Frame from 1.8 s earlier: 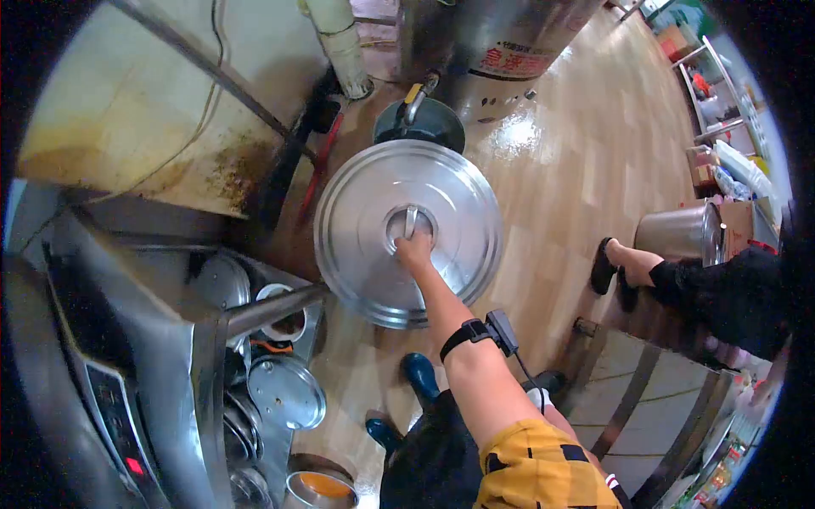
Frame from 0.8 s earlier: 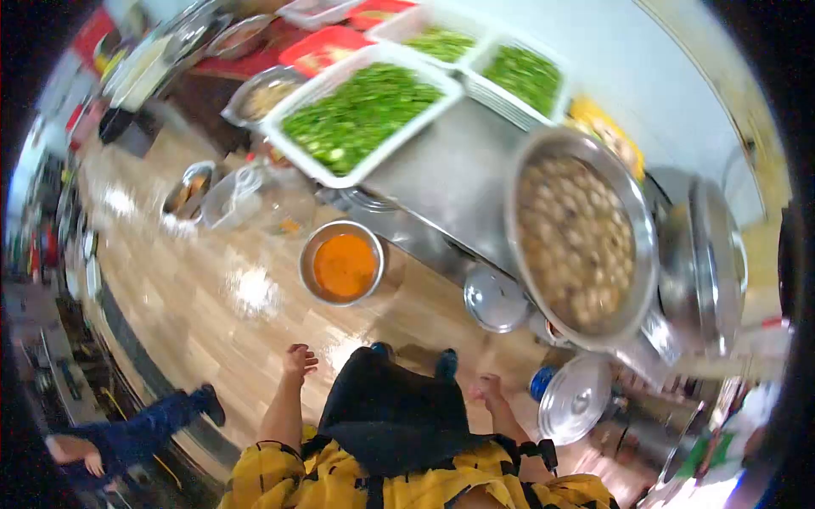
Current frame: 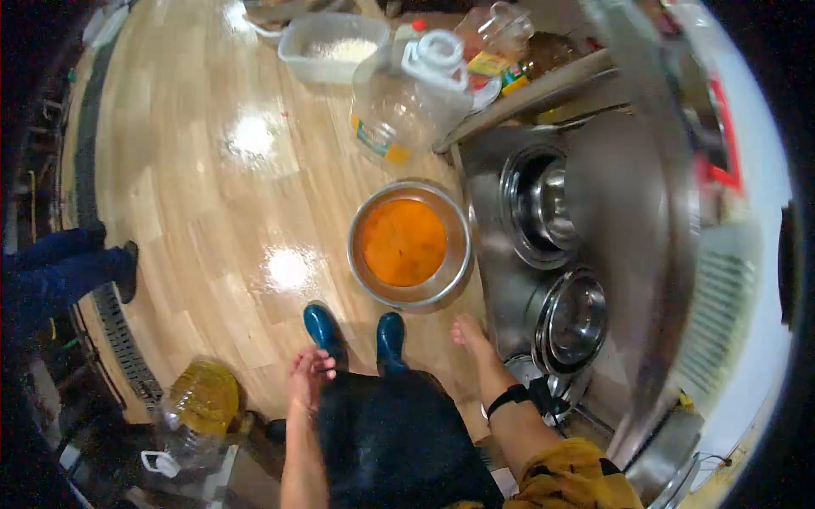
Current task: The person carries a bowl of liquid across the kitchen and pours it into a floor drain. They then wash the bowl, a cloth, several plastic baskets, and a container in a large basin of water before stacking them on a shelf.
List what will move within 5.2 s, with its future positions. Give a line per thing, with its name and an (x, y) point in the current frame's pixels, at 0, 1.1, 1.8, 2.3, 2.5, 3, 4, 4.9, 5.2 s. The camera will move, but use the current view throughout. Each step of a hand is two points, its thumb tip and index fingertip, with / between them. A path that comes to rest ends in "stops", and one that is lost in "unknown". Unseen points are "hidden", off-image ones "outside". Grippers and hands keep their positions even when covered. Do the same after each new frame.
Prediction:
steel mixing bowl: (409, 244) (369, 264) (248, 319) (164, 371) (159, 362) (85, 401) (54, 253) hidden hidden
left hand: (309, 352)/(314, 349) (308, 285)/(314, 278) (196, 412)/(200, 402) (182, 448)/(186, 438) (184, 450)/(184, 442) (150, 470)/(146, 466) (73, 354)/(76, 348) unknown
right hand: (459, 315)/(457, 319) (426, 307)/(429, 303) (380, 327)/(379, 309) (243, 396)/(245, 381) (209, 327)/(206, 321) (55, 361)/(55, 352) (61, 177)/(77, 163) unknown

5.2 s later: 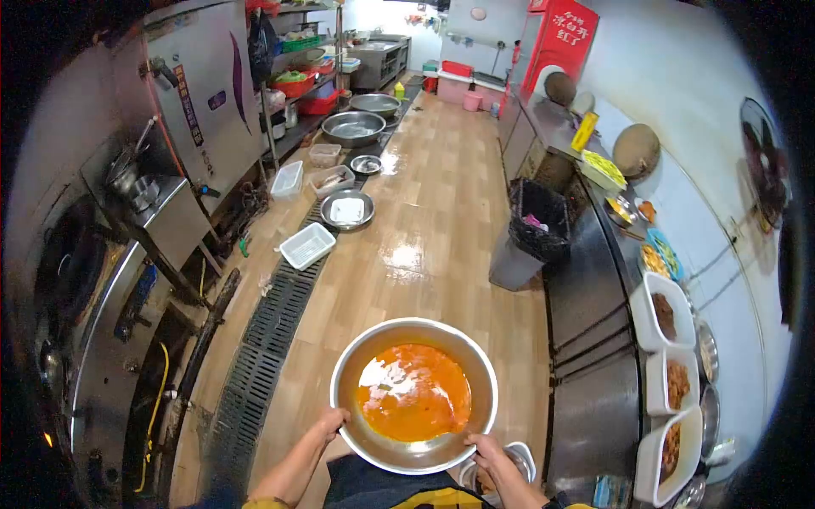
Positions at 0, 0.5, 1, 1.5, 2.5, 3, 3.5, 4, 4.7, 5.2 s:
steel mixing bowl: (414, 396) (421, 254) (410, 187) (402, 162) (397, 180) (402, 167) (384, 161) (363, 167) (376, 166) (397, 150)
white rectangular plastic basket: (307, 246) (307, 246) (307, 246) (307, 246) (330, 214) (352, 210) stops
left hand: (351, 417)/(348, 416) (373, 242)/(374, 249) (312, 228)/(314, 236) (324, 199)/(325, 201) (336, 196)/(336, 197) (362, 196)/(359, 193) (296, 181)/(290, 182) (299, 177)/(296, 177) (299, 186)/(297, 186) (292, 166)/(289, 168)
right hand: (463, 439)/(463, 433) (460, 306)/(463, 305) (438, 199)/(440, 197) (420, 169)/(422, 168) (406, 182)/(407, 183) (410, 169)/(412, 169) (380, 163)/(383, 164) (359, 165)/(360, 166) (366, 164)/(372, 168) (394, 151)/(399, 153)

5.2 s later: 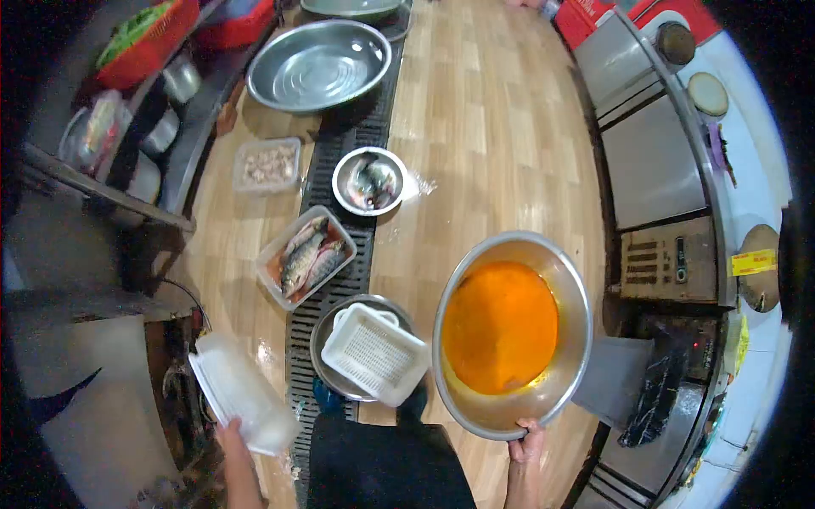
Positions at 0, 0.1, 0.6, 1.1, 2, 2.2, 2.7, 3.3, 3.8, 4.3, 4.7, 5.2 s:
steel mixing bowl: (512, 335) (548, 334) (632, 318) (674, 279) (657, 153) (656, 138) (642, 97) (604, 34) outside outside outside outside
white basket nested in clear container: (243, 392) (252, 430) (276, 468) (279, 323) (382, 348) (385, 311) (405, 164) (445, 118) (397, 68) outside outside (410, 20)
left hand: (234, 418)/(230, 411) (246, 459)/(240, 451) (274, 493)/(264, 480) (271, 350)/(265, 336) (386, 344)/(372, 341) (386, 300)/(373, 302) (435, 131)/(416, 138) (462, 79)/(446, 85) (410, 39)/(399, 47) outside outside (433, 14)/(425, 15)
right hand: (524, 421)/(530, 409) (560, 421)/(565, 411) (633, 408)/(635, 412) (674, 372)/(674, 370) (685, 219)/(686, 220) (682, 197)/(679, 196) (679, 139)/(674, 137) (641, 66)/(637, 66) (605, 18)/(607, 19) outside outside outside

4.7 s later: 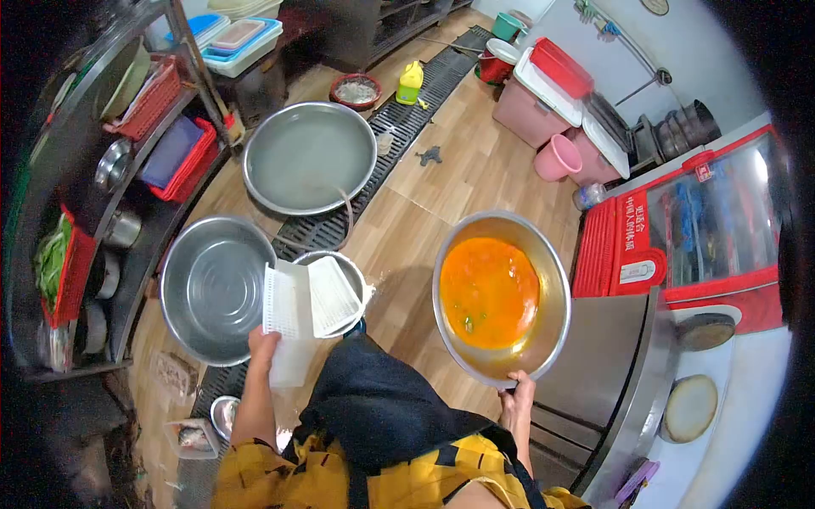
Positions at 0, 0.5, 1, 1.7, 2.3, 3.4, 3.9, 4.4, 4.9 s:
steel mixing bowl: (502, 299) (500, 238) (482, 160) (506, 79) (498, 41) (463, 32) (457, 46) (462, 45) (464, 38)
white basket nested in clear container: (288, 321) (315, 266) (340, 249) hidden hidden hidden hidden hidden hidden
left hand: (276, 336)/(274, 329) (328, 295)/(321, 291) (357, 252)/(352, 253) (484, 82)/(479, 86) (484, 44)/(479, 46) (446, 30)/(444, 33) (444, 38)/(441, 40) (450, 37)/(448, 41) (455, 30)/(455, 32)
right hand: (514, 371)/(516, 366) (520, 297)/(524, 292) (521, 196)/(523, 194) (530, 105)/(532, 106) (520, 58)/(520, 59) (476, 34)/(476, 38) (465, 50)/(466, 55) (471, 47)/(471, 51) (476, 45)/(479, 49)

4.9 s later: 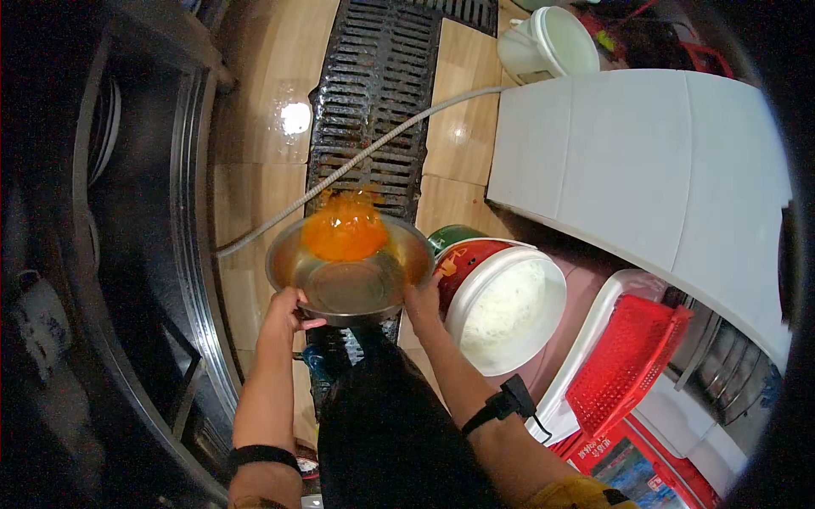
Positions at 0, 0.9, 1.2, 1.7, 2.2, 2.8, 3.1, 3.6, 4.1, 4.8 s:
steel mixing bowl: (349, 268) (349, 237) (343, 246) (347, 248) (370, 221) (352, 289) (349, 350) (360, 482) outside outside
left hand: (304, 299)/(306, 294) (312, 210)/(307, 228) (317, 245)/(299, 241) (316, 288)/(304, 269) (332, 268)/(339, 252) (333, 355)/(335, 339) (325, 454)/(322, 428) outside outside outside
right hand: (405, 281)/(418, 269) (426, 232)/(425, 233) (411, 258)/(416, 253) (422, 250)/(430, 248) (442, 224)/(441, 229) (431, 277)/(429, 278) (435, 350)/(435, 346) (463, 485)/(464, 475) outside outside

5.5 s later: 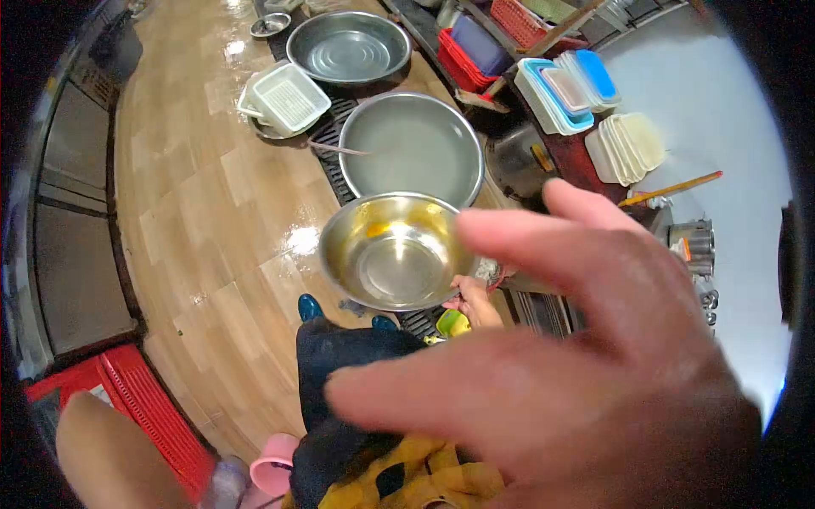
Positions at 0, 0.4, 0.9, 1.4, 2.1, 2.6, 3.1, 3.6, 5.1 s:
steel mixing bowl: (395, 252) (416, 226) (393, 171) (398, 131) (419, 175) (400, 158) (389, 168) (386, 167) (384, 162)
beige dishcloth: (400, 252) (400, 252) (400, 252) (400, 252) (402, 254) (420, 175) (371, 188) (364, 170) (363, 173)
left hand: (595, 373)/(605, 345) (354, 151)/(354, 146) (350, 148)/(345, 154) (359, 127)/(357, 120) (390, 181)/(387, 177) (373, 168)/(369, 165) (359, 163)/(356, 166) (355, 170)/(353, 172) (356, 151)/(359, 149)
right hand: (441, 273)/(443, 269) (444, 265)/(444, 264) (416, 236)/(417, 236) (406, 230)/(412, 236) (404, 256)/(411, 257) (414, 181)/(421, 172) (371, 192)/(373, 189) (358, 177)/(360, 174) (361, 180)/(360, 174)

